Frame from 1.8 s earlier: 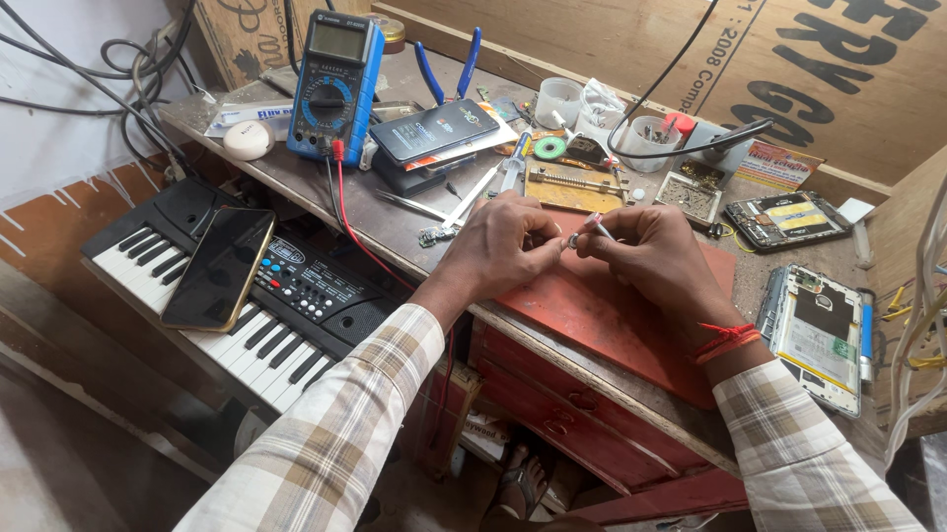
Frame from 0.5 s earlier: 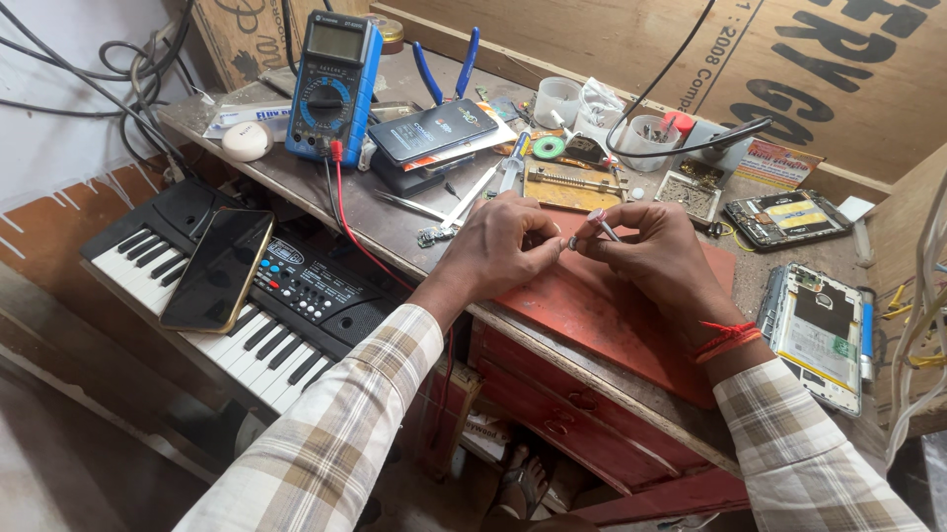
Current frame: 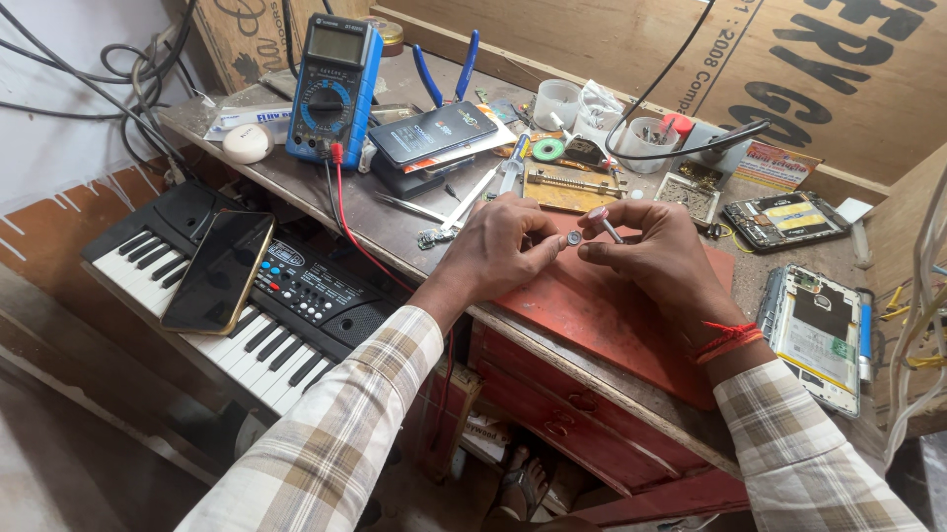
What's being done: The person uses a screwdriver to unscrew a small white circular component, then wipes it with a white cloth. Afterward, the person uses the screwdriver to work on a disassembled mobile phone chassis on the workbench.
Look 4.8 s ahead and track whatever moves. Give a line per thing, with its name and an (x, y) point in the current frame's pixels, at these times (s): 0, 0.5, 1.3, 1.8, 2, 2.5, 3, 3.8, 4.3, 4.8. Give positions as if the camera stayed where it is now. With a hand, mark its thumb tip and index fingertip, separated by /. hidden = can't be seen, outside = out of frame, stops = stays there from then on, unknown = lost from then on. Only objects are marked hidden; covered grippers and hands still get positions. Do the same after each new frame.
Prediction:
small white circular component: (573, 238) (574, 239) (571, 240) (544, 237) (549, 231) (561, 235) (570, 240) stops
left hand: (560, 241)/(547, 246) (564, 244)/(549, 246) (565, 248)/(553, 246) (551, 239)/(550, 239) (535, 230)/(549, 194) (557, 243)/(557, 229) (567, 250)/(566, 233) (573, 249)/(566, 233) (563, 241)/(560, 232) (568, 244)/(568, 229)
right hand: (587, 252)/(586, 231) (587, 245)/(583, 239) (584, 238)/(581, 239) (586, 230)/(584, 234) (593, 236)/(587, 241) (587, 238)/(585, 238) stops

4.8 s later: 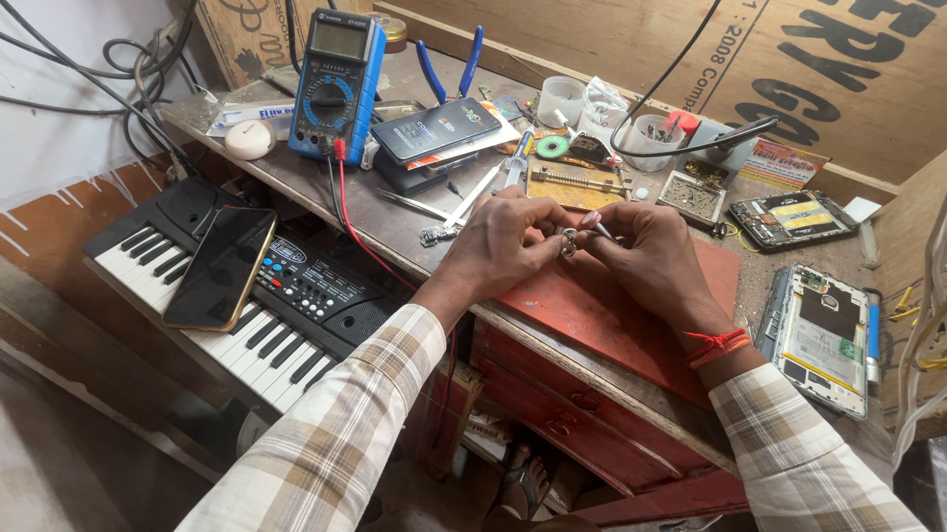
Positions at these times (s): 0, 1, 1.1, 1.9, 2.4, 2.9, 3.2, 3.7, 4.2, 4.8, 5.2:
left hand: (571, 242)/(571, 227) (567, 242)/(573, 228) (566, 242)/(570, 228) (563, 238)/(550, 232) (566, 233)/(549, 233) (568, 231)/(566, 221) (570, 235)/(573, 218) (570, 236)/(561, 225) (570, 238)/(558, 232) stops

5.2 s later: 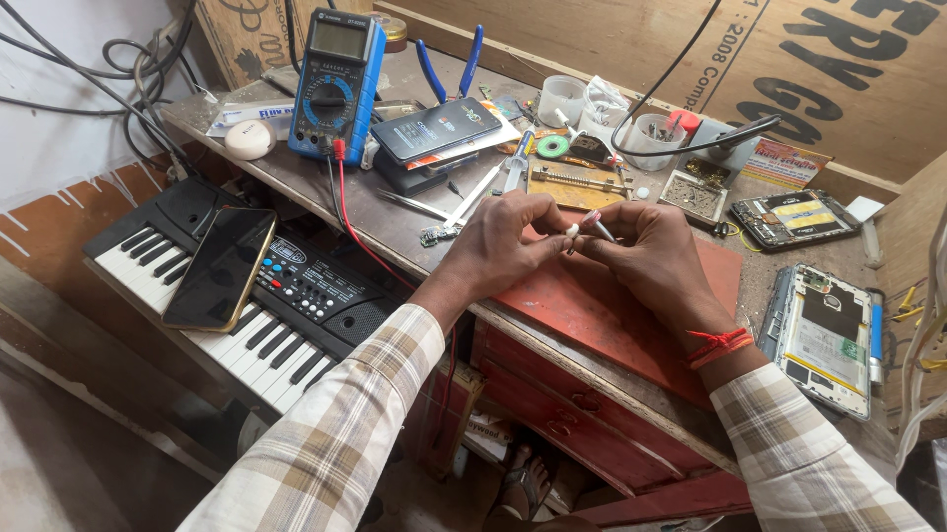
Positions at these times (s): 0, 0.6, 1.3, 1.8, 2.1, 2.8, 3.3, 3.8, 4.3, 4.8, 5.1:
silver screwdriver with pink cap: (605, 231) (606, 232) (628, 209) (630, 191) (654, 193) (638, 194) stops
right hand: (581, 241)/(580, 230) (582, 245)/(583, 227) (607, 212)/(599, 214) (626, 200)/(608, 217) (686, 159)/(659, 182) (676, 168)/(651, 179) (675, 167)/(650, 180) (672, 168)/(649, 180) stops

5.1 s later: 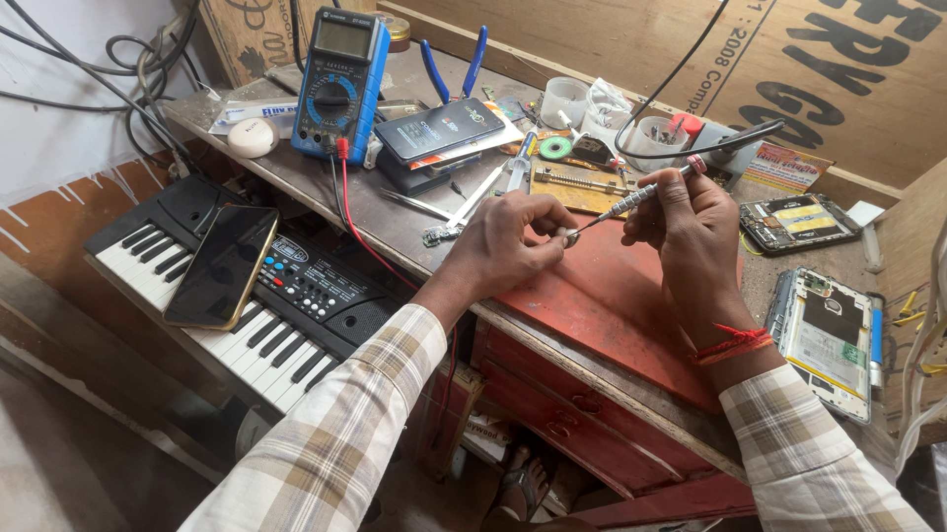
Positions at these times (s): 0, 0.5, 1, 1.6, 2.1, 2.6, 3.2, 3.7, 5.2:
silver screwdriver with pink cap: (638, 197) (639, 197) (650, 192) (632, 217) (621, 226) (617, 226) (620, 223) (618, 224) (614, 218)
right hand: (670, 172)/(644, 186) (669, 173)/(645, 186) (683, 169)/(660, 183) (593, 234)/(589, 223) (586, 243)/(583, 236) (583, 241)/(585, 242) (587, 238)/(584, 233) (586, 236)/(582, 227) (583, 229)/(579, 221)

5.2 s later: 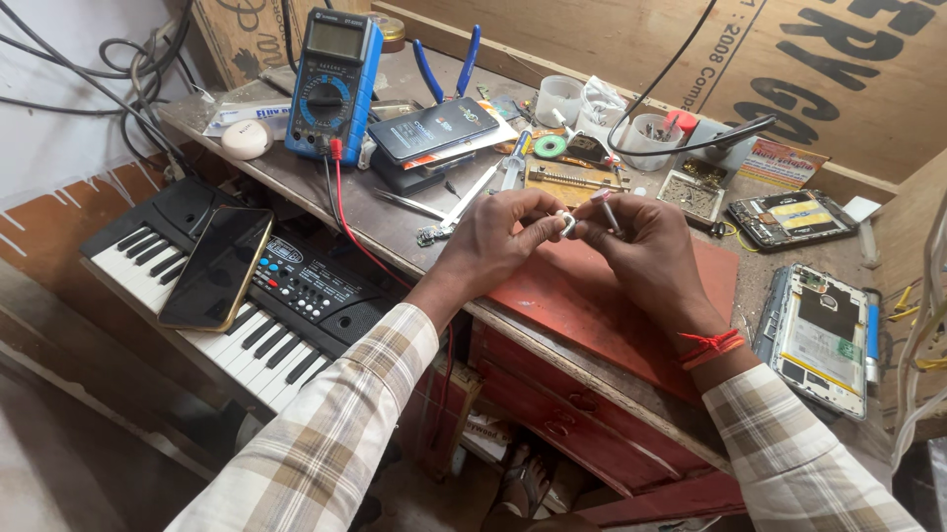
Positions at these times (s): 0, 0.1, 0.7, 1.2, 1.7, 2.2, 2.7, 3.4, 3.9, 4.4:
silver screwdriver with pink cap: (610, 216) (607, 220) (608, 221) (607, 226) (605, 227) (607, 228) (611, 230) (607, 240) (613, 238) (610, 224)
small white circular component: (567, 223) (568, 223) (569, 223) (569, 226) (565, 222) (567, 218) (563, 223) (558, 245) (562, 244) (563, 225)
left hand: (566, 220)/(564, 212) (565, 223)/(560, 217) (567, 232)/(567, 219) (571, 236)/(573, 222) (567, 234)/(572, 219) (565, 229)/(570, 217) (566, 234)/(567, 229) (560, 250)/(551, 251) (550, 247)/(554, 251) (565, 234)/(563, 239)

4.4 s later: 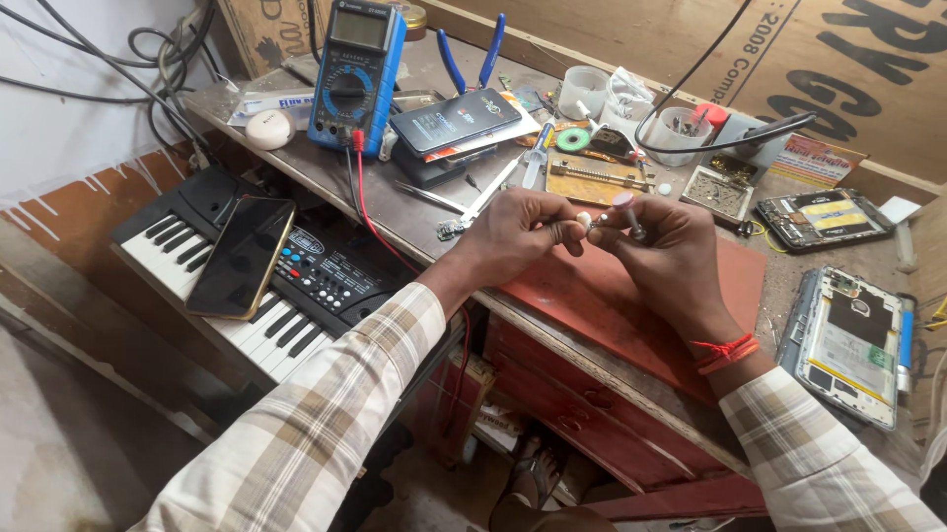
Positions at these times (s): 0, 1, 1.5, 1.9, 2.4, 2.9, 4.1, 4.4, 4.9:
small white circular component: (583, 220) (596, 224) (600, 232) (598, 217) (599, 220) (601, 222) hidden hidden hidden
left hand: (585, 229)/(583, 235) (588, 239)/(581, 232) (589, 242)/(606, 224) (589, 229)/(579, 226) (588, 223)/(585, 220) (594, 226)/(585, 224) (610, 269)/(613, 193) (608, 261)/(608, 217) (609, 263)/(613, 219)
right hand: (599, 231)/(605, 220) (598, 238)/(603, 212) (600, 242)/(598, 219) (600, 235)/(603, 213) (603, 235)/(607, 211) (598, 239)/(604, 216) (608, 241)/(587, 226) (610, 247)/(587, 229) (603, 242)/(586, 229)

